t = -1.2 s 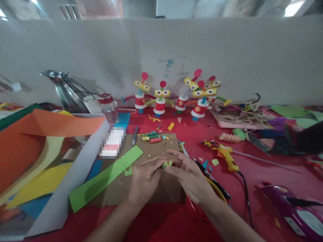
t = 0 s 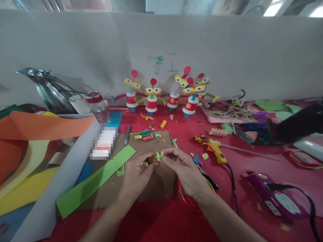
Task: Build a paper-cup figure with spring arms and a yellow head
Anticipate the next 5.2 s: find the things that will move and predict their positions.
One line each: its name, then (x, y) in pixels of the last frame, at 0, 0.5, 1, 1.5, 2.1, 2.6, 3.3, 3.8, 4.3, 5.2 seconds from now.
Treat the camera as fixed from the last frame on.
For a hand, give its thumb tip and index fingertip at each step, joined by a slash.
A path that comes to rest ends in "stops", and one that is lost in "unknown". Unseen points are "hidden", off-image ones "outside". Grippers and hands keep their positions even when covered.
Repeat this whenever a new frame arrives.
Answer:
yellow and black paper spring with green tip: (151, 160) (151, 161) (153, 161) (151, 160) (148, 154) (150, 155) (156, 158) (134, 146) (130, 142) (139, 150)
yellow hot glue gun: (215, 147) (215, 147) (215, 147) (215, 147) (215, 147) (215, 147) (215, 147) (214, 146) (212, 134) (175, 147)
left hand: (156, 161)/(157, 155) (155, 161)/(158, 156) (155, 163)/(159, 157) (155, 161)/(159, 155) (154, 154)/(146, 149) (154, 157)/(145, 148) (159, 163)/(154, 154) (136, 146)/(131, 145) (133, 145)/(130, 141) (140, 149)/(136, 145)
right hand: (162, 157)/(162, 153) (161, 160)/(163, 157) (160, 162)/(162, 159) (161, 162)/(163, 158) (162, 155)/(161, 157) (157, 161)/(160, 154) (158, 160)/(157, 156) (210, 150)/(216, 151) (207, 136)/(204, 141) (172, 155)/(171, 161)

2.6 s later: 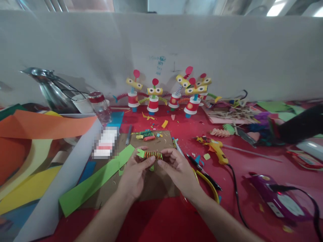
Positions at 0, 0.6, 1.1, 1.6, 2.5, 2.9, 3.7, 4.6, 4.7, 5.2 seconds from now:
yellow and black paper spring with green tip: (152, 155) (158, 158) (136, 146) (132, 142) (141, 150) stops
yellow hot glue gun: (216, 147) (216, 147) (216, 147) (214, 134) (177, 147) (178, 148) (177, 151) (180, 150) stops
left hand: (156, 156)/(147, 148) (161, 162)/(156, 154) (138, 146)/(133, 145) (135, 144)/(132, 141) (142, 148)/(138, 144) (144, 149)/(140, 146) (144, 150)/(143, 146) (144, 150)/(142, 146) (144, 151)/(143, 146) (142, 148)/(140, 147)
right hand: (159, 161)/(162, 154) (160, 159)/(159, 155) (212, 150)/(218, 151) (209, 136)/(206, 141) (174, 155)/(173, 161) (174, 156)/(172, 157) (174, 161)/(172, 156) (176, 159)/(173, 154) stops

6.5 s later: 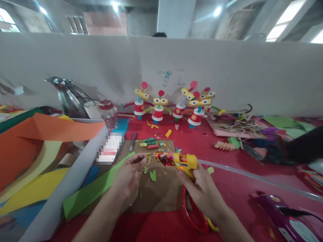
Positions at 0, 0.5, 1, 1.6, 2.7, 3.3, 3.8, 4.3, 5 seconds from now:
yellow and black paper spring with green tip: (147, 160) (147, 160) (148, 160) (148, 160) (145, 157) (139, 158) (117, 193) (128, 185) (130, 185)
yellow hot glue gun: (181, 161) (184, 160) (182, 160) (182, 161) (210, 148) (228, 160) (231, 166) stops
left hand: (148, 159)/(146, 155) (149, 159)/(146, 156) (149, 159)/(146, 156) (148, 159)/(145, 155) (146, 157)/(144, 153) (137, 160)/(134, 155) (116, 196)/(121, 191) (129, 187)/(133, 185) (133, 188)/(136, 185)
right hand: (178, 169)/(177, 170) (181, 169)/(180, 169) (180, 169)/(178, 170) (179, 169)/(179, 172) (200, 155)/(204, 160) (228, 155)/(234, 160) (167, 169)/(164, 169) (167, 169)/(164, 170) (167, 171)/(164, 172)

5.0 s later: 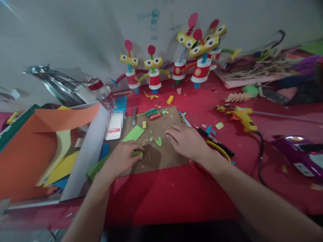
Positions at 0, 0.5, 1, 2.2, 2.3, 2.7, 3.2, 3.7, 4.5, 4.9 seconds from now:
yellow and black paper spring with green tip: (138, 153) (137, 154) (137, 154) (135, 154) (136, 154) (139, 155) (142, 135) (160, 129) (154, 130) (147, 127)
left hand: (141, 155)/(144, 152) (142, 155)/(143, 155) (142, 156)/(144, 154) (137, 156)/(140, 153) (137, 156)/(142, 154) (138, 157)/(145, 154) (146, 137)/(143, 133) (158, 129)/(158, 127) (155, 129)/(151, 122) (150, 127)/(145, 121)
right hand: (170, 135)/(168, 137) (167, 137)/(166, 139) (166, 137)/(165, 139) (167, 136)/(166, 140) (167, 136)/(166, 139) (166, 137)/(165, 140) (166, 136)/(161, 133) (162, 137)/(160, 122) (165, 137)/(162, 117) (167, 134)/(163, 129)

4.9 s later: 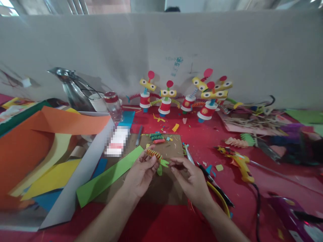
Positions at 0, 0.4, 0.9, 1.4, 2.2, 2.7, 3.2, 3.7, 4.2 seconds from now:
yellow and black paper spring with green tip: (154, 155) (154, 157) (154, 157) (162, 159) (174, 155) (170, 159) (172, 158) (163, 151) (162, 154)
left hand: (157, 157)/(152, 147) (160, 159)/(153, 149) (160, 162)/(154, 149) (165, 165)/(163, 153) (139, 152)/(140, 147) (131, 156)/(137, 148) (149, 164)/(151, 164) (141, 162)/(137, 166) (133, 156)/(131, 160)
right hand: (172, 167)/(169, 161) (163, 172)/(163, 163) (160, 164)/(159, 159) (165, 164)/(165, 159) (176, 154)/(173, 153) (171, 157)/(167, 157) (173, 156)/(169, 151) (164, 152)/(159, 149) (166, 142)/(161, 139)

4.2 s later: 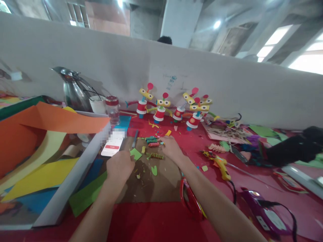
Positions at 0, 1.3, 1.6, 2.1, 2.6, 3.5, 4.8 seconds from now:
red and pink paper spring: (154, 145) (161, 159) (151, 152) (159, 157) (161, 160) (163, 163) (156, 158)
small green V-shaped paper cutout: (154, 171) (154, 171) (154, 171) (154, 171) (154, 171) hidden (170, 159)
left hand: (131, 156)/(129, 160) (164, 162)/(164, 157) (149, 153)/(150, 151) (163, 161)/(158, 155) (165, 164)/(160, 157) (166, 165)/(168, 161) (163, 160)/(160, 155)
right hand: (161, 146)/(157, 143) (164, 166)/(164, 161) (167, 164)/(167, 160) (165, 166)/(166, 160) (166, 166)/(167, 160) (166, 163)/(165, 159) (172, 159)/(172, 155)

